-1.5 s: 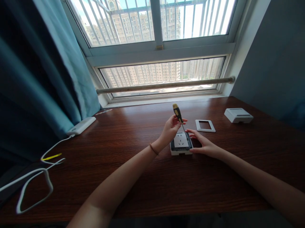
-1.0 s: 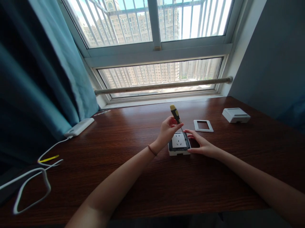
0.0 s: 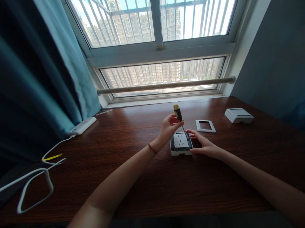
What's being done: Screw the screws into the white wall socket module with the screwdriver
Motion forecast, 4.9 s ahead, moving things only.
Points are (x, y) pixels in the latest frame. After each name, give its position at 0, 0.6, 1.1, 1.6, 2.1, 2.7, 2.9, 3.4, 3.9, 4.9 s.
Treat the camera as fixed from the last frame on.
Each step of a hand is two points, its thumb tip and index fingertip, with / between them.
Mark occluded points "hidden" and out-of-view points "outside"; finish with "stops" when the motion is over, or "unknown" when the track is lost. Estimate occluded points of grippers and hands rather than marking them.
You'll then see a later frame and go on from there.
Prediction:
black and yellow screwdriver: (180, 118) (185, 152) (183, 118) (184, 122) (181, 123) (180, 122) (180, 122) (179, 122) (179, 122) (178, 125)
left hand: (184, 122)/(181, 118) (175, 153)/(182, 144) (174, 155)/(170, 132) (175, 154)/(173, 133) stops
right hand: (191, 152)/(187, 131) (187, 160)/(183, 144) (185, 105)/(185, 112) (184, 115)/(185, 118) (181, 122)/(182, 102) (185, 115)/(180, 104) (188, 115)/(181, 105) (184, 118)/(179, 107) (183, 118)/(178, 109) (184, 120)/(177, 111)

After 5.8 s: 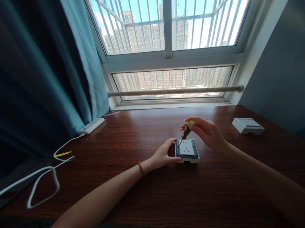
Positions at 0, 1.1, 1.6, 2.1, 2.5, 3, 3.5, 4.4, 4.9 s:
black and yellow screwdriver: (186, 133) (202, 125) (200, 127) (200, 128) (193, 134) (200, 128) (201, 126) (200, 129) (200, 126)
right hand: (191, 128)/(185, 121) (204, 113)/(201, 114) (204, 120)/(200, 116) (200, 120)/(203, 116) (199, 131)/(188, 121) (195, 121)/(198, 113) (200, 117)/(202, 112) (195, 123)/(198, 115) (197, 122)/(204, 115)

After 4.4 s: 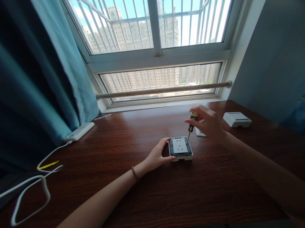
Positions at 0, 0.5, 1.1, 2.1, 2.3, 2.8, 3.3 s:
black and yellow screwdriver: (191, 127) (191, 124) (190, 121) (191, 124) (191, 124) (193, 127) (196, 143)
white wall socket module: (181, 148) (181, 148) (180, 147) (180, 147) (180, 148) (180, 148) (172, 140)
left hand: (175, 159)/(172, 139) (175, 159)/(172, 138) (175, 159)/(172, 138) (175, 159)/(172, 138) (175, 159)/(172, 139) (174, 160)/(170, 138) (169, 152)/(164, 131)
right hand: (186, 121)/(189, 113) (188, 120)/(195, 113) (192, 113)/(188, 105) (194, 118)/(187, 107) (190, 121)/(191, 115) (188, 130)/(191, 129) (183, 143)/(178, 130)

